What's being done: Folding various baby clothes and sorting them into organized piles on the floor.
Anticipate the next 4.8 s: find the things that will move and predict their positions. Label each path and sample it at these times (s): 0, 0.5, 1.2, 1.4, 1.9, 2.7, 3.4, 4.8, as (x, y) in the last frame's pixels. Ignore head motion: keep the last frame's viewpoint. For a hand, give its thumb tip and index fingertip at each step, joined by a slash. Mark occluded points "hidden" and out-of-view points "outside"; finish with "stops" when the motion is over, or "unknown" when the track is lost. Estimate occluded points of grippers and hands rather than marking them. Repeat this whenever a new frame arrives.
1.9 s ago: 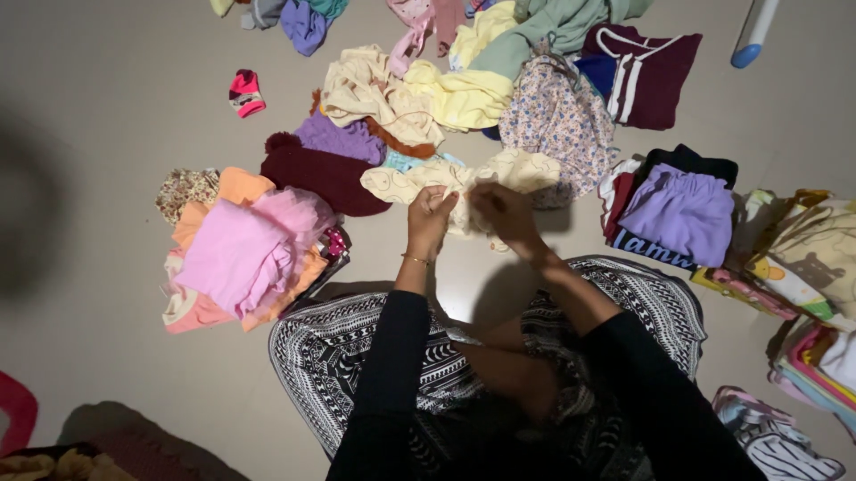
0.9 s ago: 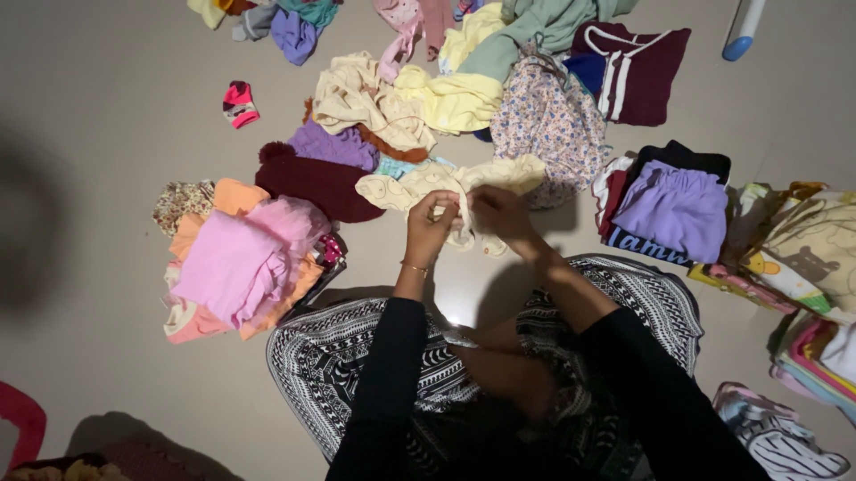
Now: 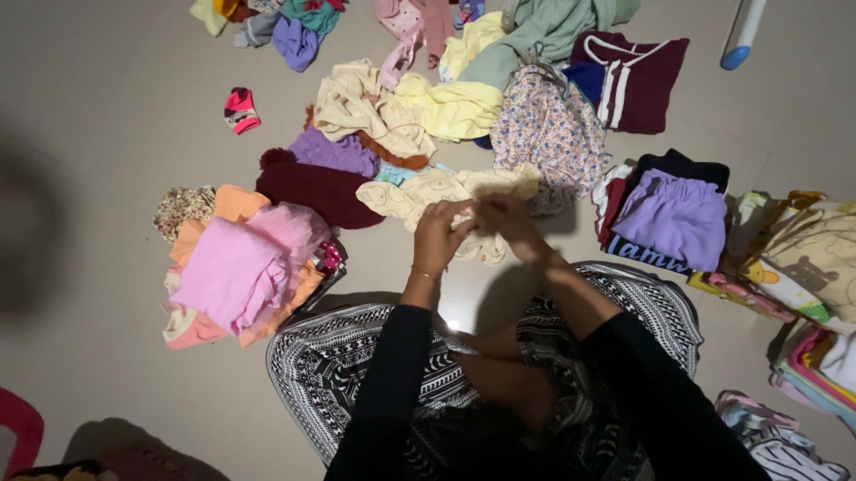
left hand: (471, 219)/(469, 200) (465, 206)/(463, 200) (460, 212)/(459, 207) (453, 207)/(458, 206) (452, 208)/(459, 207) (459, 213)/(459, 208) (460, 215)/(465, 208) (465, 216)/(465, 205)
right hand: (476, 203)/(472, 209) (476, 210)/(473, 209) (466, 219)/(470, 210) (468, 213)/(467, 202) (470, 213)/(469, 206) (475, 212)/(474, 203) stops

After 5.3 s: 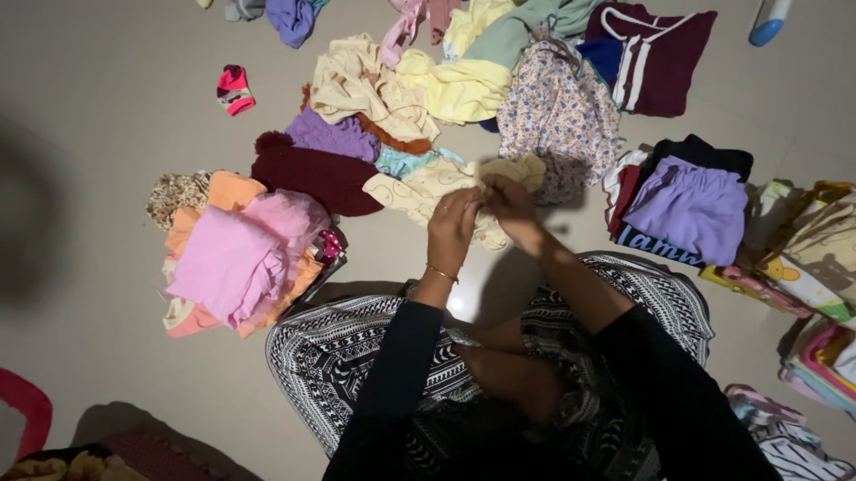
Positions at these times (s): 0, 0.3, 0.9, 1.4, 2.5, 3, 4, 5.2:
left hand: (476, 201)/(473, 189) (472, 198)/(471, 191) (465, 198)/(464, 186) (465, 191)/(456, 180) (470, 197)/(473, 188) (466, 196)/(469, 194) (459, 193)/(460, 181) (467, 198)/(450, 170)

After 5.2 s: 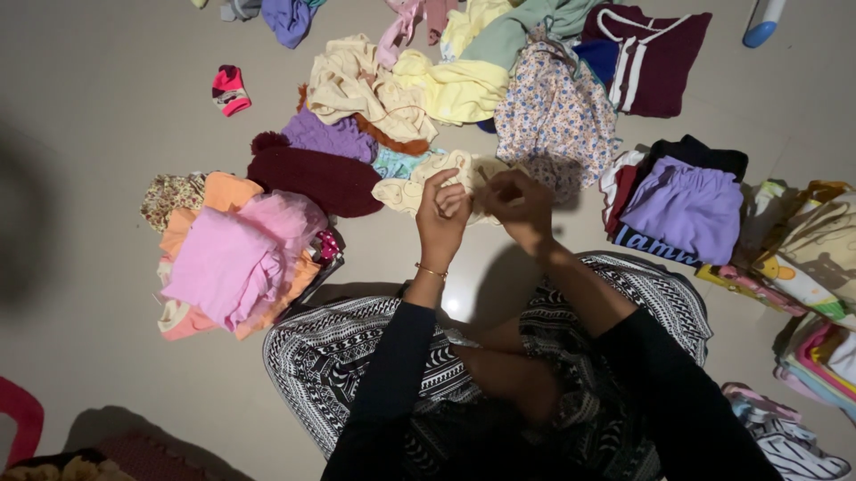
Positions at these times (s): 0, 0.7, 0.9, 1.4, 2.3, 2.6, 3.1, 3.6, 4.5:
left hand: (469, 199)/(452, 171) (472, 202)/(466, 178) (466, 199)/(467, 177) (463, 198)/(452, 178) (478, 197)/(476, 187) (472, 191)/(465, 179) (482, 201)/(467, 185) (471, 199)/(466, 180) (462, 186)/(468, 187)
right hand: (482, 193)/(488, 185) (483, 194)/(491, 188) (483, 196)/(489, 188) (471, 207)/(474, 191) (490, 195)/(486, 189) (493, 185)/(483, 173) (490, 200)/(491, 171) (478, 194)/(479, 181) (479, 193)/(478, 181)

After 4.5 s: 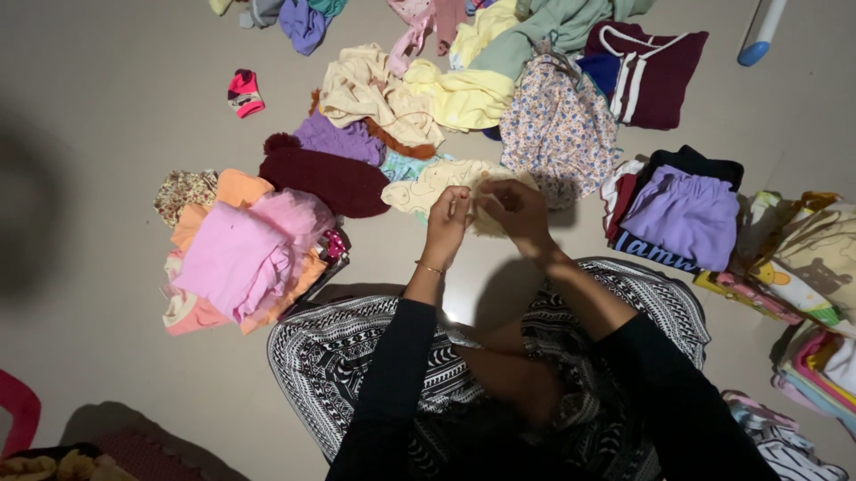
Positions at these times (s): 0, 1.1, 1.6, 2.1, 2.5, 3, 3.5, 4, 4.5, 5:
cream bear-print baby shirt: (463, 186) (462, 187) (462, 188) (463, 189) (462, 189) (458, 186) (463, 211) (479, 204) (470, 219) (462, 209)
left hand: (466, 194)/(472, 196) (471, 202)/(475, 197) (477, 206)/(475, 196) (478, 210)/(476, 200) (484, 208)/(478, 202) (471, 204)/(468, 199) (429, 194)/(428, 180) (387, 203)/(380, 190) (434, 195)/(431, 175) (408, 195)/(407, 189)
right hand: (484, 201)/(483, 189) (493, 197)/(494, 189) (488, 202)/(488, 192) (488, 204)/(483, 195) (486, 206)/(487, 196) (479, 210)/(480, 204) (487, 206)/(490, 186) (541, 181)/(536, 177) (504, 191)/(506, 184) (511, 195)/(522, 189)

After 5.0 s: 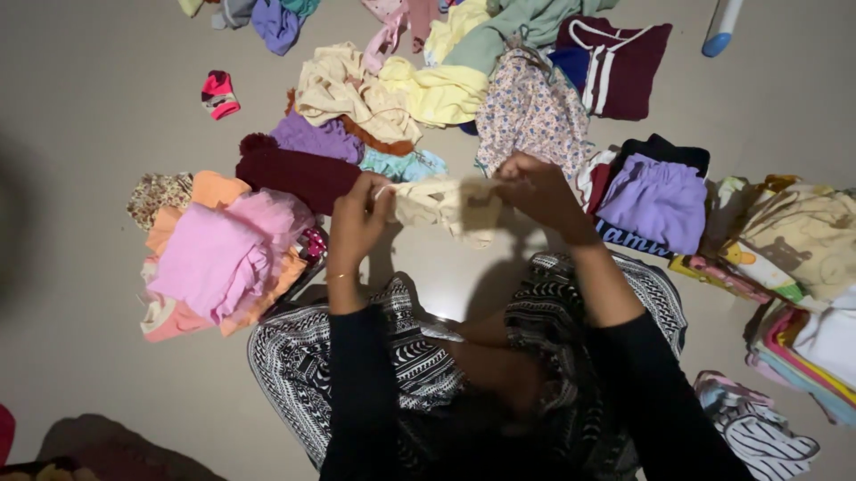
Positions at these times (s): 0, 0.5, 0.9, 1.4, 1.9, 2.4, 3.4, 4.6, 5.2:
cream bear-print baby shirt: (445, 206) (481, 182) (478, 136) (445, 146) (452, 153) (451, 171) (455, 163) (450, 168) (462, 179)
left hand: (391, 192)/(390, 187) (383, 170)/(392, 140) (372, 125)/(389, 104) (445, 272)/(458, 230) (423, 223)/(436, 212) (437, 185)/(443, 174) (435, 257)/(447, 250) (423, 204)/(387, 159) (412, 196)/(406, 166)
right hand: (494, 191)/(503, 185) (577, 180)/(603, 159) (482, 250)/(477, 222) (502, 189)/(517, 173) (543, 164)/(542, 147) (494, 130)/(497, 106) (530, 200)/(538, 200) (521, 175)/(515, 160) (539, 197)/(539, 180)

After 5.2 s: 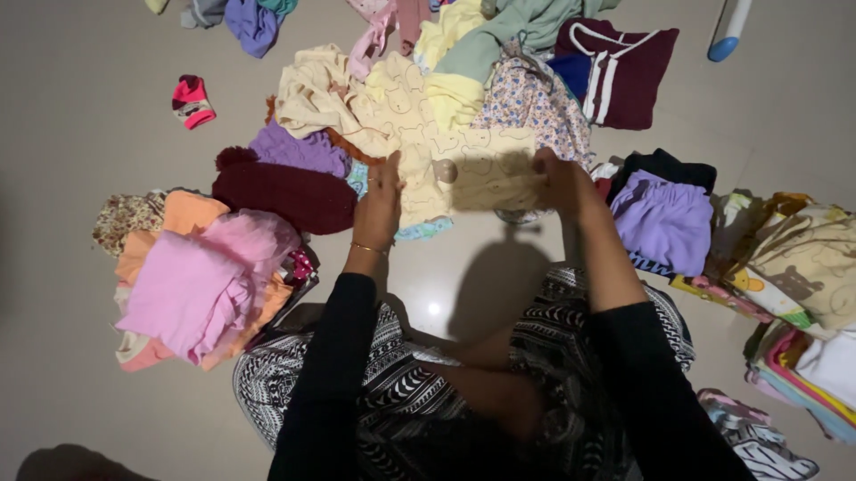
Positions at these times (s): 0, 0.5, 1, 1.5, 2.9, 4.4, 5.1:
cream bear-print baby shirt: (455, 166) (453, 171) (453, 182) (455, 189) (426, 189) (600, 201) (762, 217)
left hand: (402, 184)/(396, 153) (381, 169)/(382, 148) (402, 107)/(376, 106) (398, 206)/(422, 191) (400, 162)/(417, 178) (571, 196)/(576, 162) (732, 221)/(743, 214)
right hand: (534, 184)/(534, 166) (523, 151)/(523, 124) (515, 167)/(519, 156) (524, 181)/(522, 180) (423, 198)/(419, 179) (663, 207)/(707, 191) (771, 236)/(796, 208)

